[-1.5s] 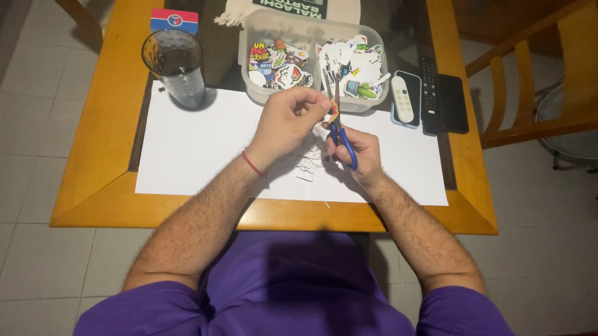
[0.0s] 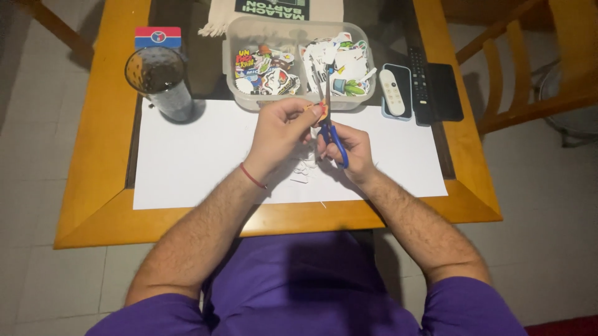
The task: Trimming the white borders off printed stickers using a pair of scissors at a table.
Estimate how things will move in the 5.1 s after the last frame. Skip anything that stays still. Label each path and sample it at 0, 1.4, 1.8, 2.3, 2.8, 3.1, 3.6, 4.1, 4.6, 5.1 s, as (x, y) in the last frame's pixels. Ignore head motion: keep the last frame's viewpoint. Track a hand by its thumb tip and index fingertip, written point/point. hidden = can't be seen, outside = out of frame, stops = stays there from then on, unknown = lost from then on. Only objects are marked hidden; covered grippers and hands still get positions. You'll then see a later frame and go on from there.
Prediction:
blue-handled scissors: (329, 124) (326, 126) (321, 129) (336, 132) (365, 110) (350, 114) (350, 114) (355, 117) (373, 100) (331, 109)
small orange-red sticker: (320, 111) (309, 104) (303, 100) (294, 94) (318, 128) (319, 133) (311, 123) (272, 70) hidden hidden
left hand: (320, 105)/(320, 111) (306, 97)/(305, 101) (300, 91)/(298, 96) (289, 87)/(289, 93) (317, 119)/(314, 122) (319, 130)/(316, 132) (311, 116)/(309, 118) (270, 66)/(265, 59) (334, 78)/(331, 78) (343, 127)/(348, 107)
right hand: (322, 145)/(314, 146) (322, 147)/(312, 130) (318, 154)/(310, 136) (338, 157)/(325, 136) (332, 139)/(346, 107) (325, 142)/(333, 118) (328, 143)/(334, 118) (329, 141)/(339, 115) (343, 123)/(358, 96) (320, 138)/(326, 113)

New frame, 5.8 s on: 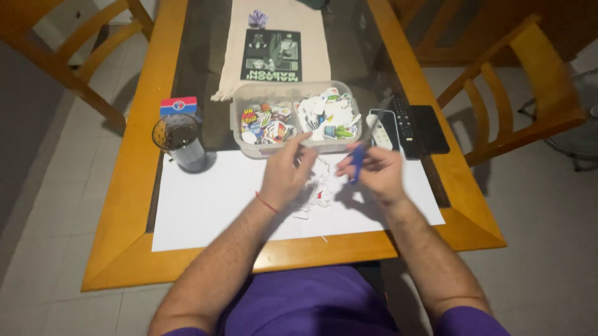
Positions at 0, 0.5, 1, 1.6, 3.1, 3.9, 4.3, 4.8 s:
blue-handled scissors: (362, 149) (428, 96) (376, 110) (370, 115) (383, 108) (374, 111) (367, 116) (363, 116)
black GoPro sticker: hidden hidden hidden hidden hidden (330, 118) (328, 136) (323, 137)
left hand: (315, 152)/(311, 134) (319, 129)/(318, 124) (320, 114)/(321, 112) (331, 143)/(333, 146) (328, 120)/(324, 106) (307, 121)/(305, 112) (291, 134)/(298, 128) (298, 137)/(305, 141)
right hand: (341, 171)/(346, 147) (407, 132)/(401, 95) (362, 134)/(361, 111) (344, 140)/(351, 116) (362, 128)/(372, 108) (351, 131)/(365, 109) (344, 133)/(356, 113) (341, 134)/(351, 116)

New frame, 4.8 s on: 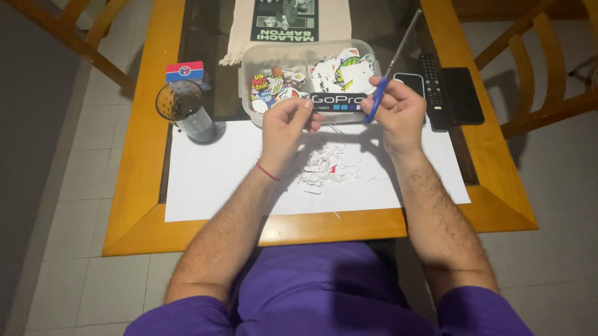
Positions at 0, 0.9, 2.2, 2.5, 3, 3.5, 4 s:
blue-handled scissors: (385, 78) (387, 79) (326, 125) (316, 126) stops
black GoPro sticker: (338, 103) (333, 97) (281, 93) (273, 92) stops
left hand: (310, 103)/(317, 108) (303, 99)/(311, 103) (298, 98)/(294, 96) (292, 93)/(285, 91) stops
right hand: (358, 99)/(371, 78) (361, 104)/(372, 82) (312, 153)/(312, 122) (309, 153)/(305, 127) (309, 147)/(306, 124) stops

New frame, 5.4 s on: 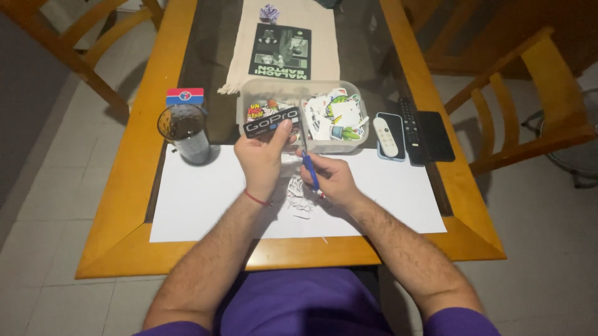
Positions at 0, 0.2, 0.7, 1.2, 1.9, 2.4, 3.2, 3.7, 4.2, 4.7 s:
blue-handled scissors: (306, 154) (306, 154) (307, 151) (306, 151) (320, 146) (319, 145) (329, 148) (339, 155) stops
black GoPro sticker: (272, 123) (272, 123) (272, 124) (272, 123) (292, 126) (288, 125) (290, 125) (297, 129) (300, 132) (300, 133)
left hand: (290, 123)/(281, 123) (290, 124)/(282, 124) (290, 125)/(282, 124) (292, 126)/(283, 126) (305, 131)/(306, 138) (300, 130)/(302, 137) (301, 133)/(301, 137) (302, 140)/(301, 141) (306, 144)/(303, 147) (305, 145)/(303, 147)
right hand: (298, 175)/(297, 155) (298, 173)/(298, 153) (299, 174)/(299, 153) (298, 176)/(297, 156) (311, 166)/(303, 168) (315, 169)/(305, 155) (333, 170)/(323, 154) (345, 176)/(333, 157) (350, 178)/(338, 159) (344, 177)/(332, 157)

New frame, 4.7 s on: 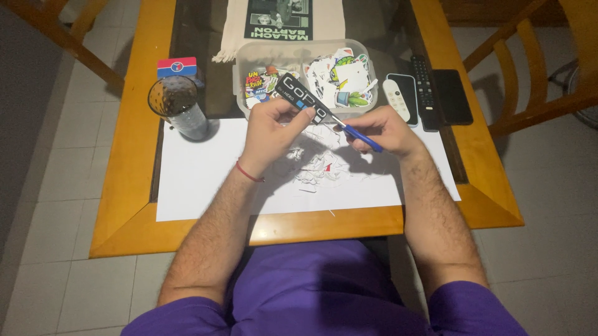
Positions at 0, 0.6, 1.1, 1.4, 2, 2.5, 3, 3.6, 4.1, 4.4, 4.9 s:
blue-handled scissors: (343, 125) (340, 126) (339, 126) (340, 125) (336, 120) (336, 121) (337, 122) (336, 123) (322, 120) (317, 125) (322, 123)
left hand: (307, 113)/(305, 115) (313, 114)/(313, 117) (314, 115)/(309, 116) (308, 105)/(307, 113) (308, 102)/(310, 111) (306, 106)/(305, 113) (306, 107)/(304, 113) (308, 104)/(304, 117) (294, 95)/(298, 105) (293, 94)/(298, 102) (303, 98)/(305, 103)
right hand: (350, 145)/(337, 125) (346, 146)/(331, 128) (344, 146)/(331, 128) (345, 147)/(331, 127) (342, 141)/(335, 145) (343, 143)/(330, 126) (343, 144)/(333, 123) (338, 145)/(330, 122) (316, 142)/(313, 119) (311, 146)/(307, 128) (314, 145)/(310, 147)

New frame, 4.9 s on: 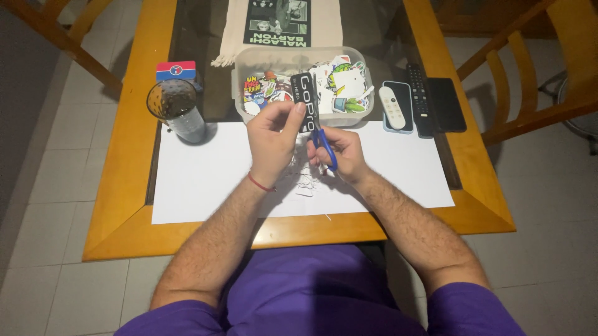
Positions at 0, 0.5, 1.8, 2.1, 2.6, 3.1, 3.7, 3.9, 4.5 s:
blue-handled scissors: (319, 129) (318, 128) (330, 136) (325, 132) (322, 127) (322, 125) (316, 128) (312, 134) (320, 130)
black GoPro sticker: (305, 102) (304, 102) (307, 116) (306, 109) (308, 104) (307, 104) (303, 108) (296, 114) (308, 122)
left hand: (301, 104)/(303, 109) (301, 105)/(301, 110) (302, 115)/(302, 118) (303, 110)/(304, 117) (304, 105)/(306, 112) (304, 104)/(306, 111) (299, 104)/(296, 97) (287, 96)/(287, 99) (298, 104)/(298, 108)
right hand: (311, 150)/(307, 152) (311, 148)/(311, 153) (334, 156)/(322, 133) (323, 153)/(312, 132) (315, 147)/(308, 136) (312, 143)/(308, 129) (304, 149)/(300, 131) (305, 154)/(302, 134) (316, 150)/(309, 150)

